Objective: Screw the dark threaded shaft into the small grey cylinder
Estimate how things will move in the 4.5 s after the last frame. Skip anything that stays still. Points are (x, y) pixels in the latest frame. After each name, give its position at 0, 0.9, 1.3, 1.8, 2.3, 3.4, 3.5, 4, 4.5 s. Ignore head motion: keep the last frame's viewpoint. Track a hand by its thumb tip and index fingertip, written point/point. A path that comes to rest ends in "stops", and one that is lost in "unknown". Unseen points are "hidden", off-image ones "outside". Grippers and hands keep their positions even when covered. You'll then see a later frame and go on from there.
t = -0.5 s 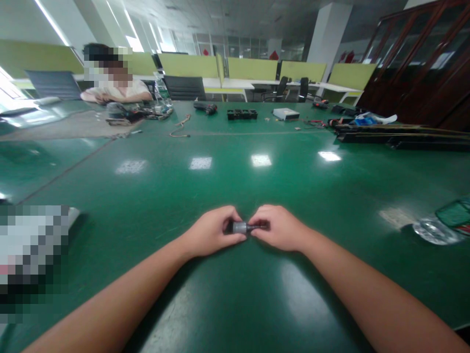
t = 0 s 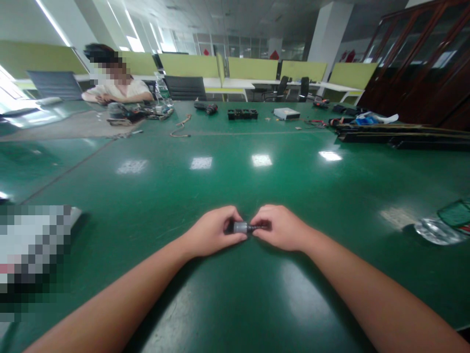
right hand: (255, 232)/(251, 231) (255, 233)/(252, 230) (257, 232)/(254, 230) (259, 231)/(256, 229) (261, 230)/(258, 228) (269, 229)/(266, 226) (271, 228)/(268, 225) (269, 228)/(267, 225) (258, 233)/(248, 214)

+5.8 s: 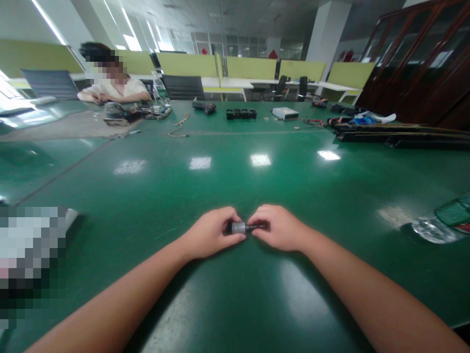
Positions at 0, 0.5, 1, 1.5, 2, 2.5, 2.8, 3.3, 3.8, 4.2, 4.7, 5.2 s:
right hand: (254, 232)/(249, 230) (256, 232)/(251, 230) (256, 232)/(251, 230) (258, 231)/(253, 230) (258, 233)/(254, 230) (259, 232)/(256, 230) (261, 232)/(257, 230) (264, 230)/(260, 227) (267, 228)/(263, 227) (273, 225)/(269, 224) (265, 229)/(261, 228) (260, 233)/(251, 224)

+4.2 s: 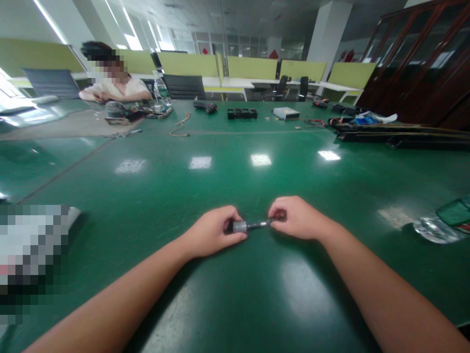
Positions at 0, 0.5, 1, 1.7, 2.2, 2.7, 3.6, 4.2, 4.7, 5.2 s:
right hand: (274, 224)/(270, 223) (266, 228)/(263, 226) (262, 232)/(253, 222) (253, 231)/(249, 228) (255, 230)/(249, 228) (256, 229)/(249, 227) (258, 231)/(252, 229) (257, 231)/(254, 230) (258, 231)/(255, 229) (260, 230)/(258, 229)

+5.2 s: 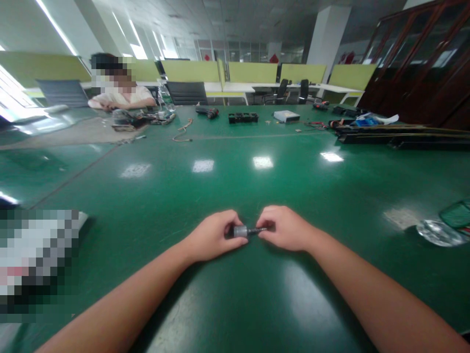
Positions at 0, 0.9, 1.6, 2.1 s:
right hand: (261, 234)/(259, 233) (267, 233)/(265, 231) (275, 227)/(272, 225) (262, 234)/(251, 225)

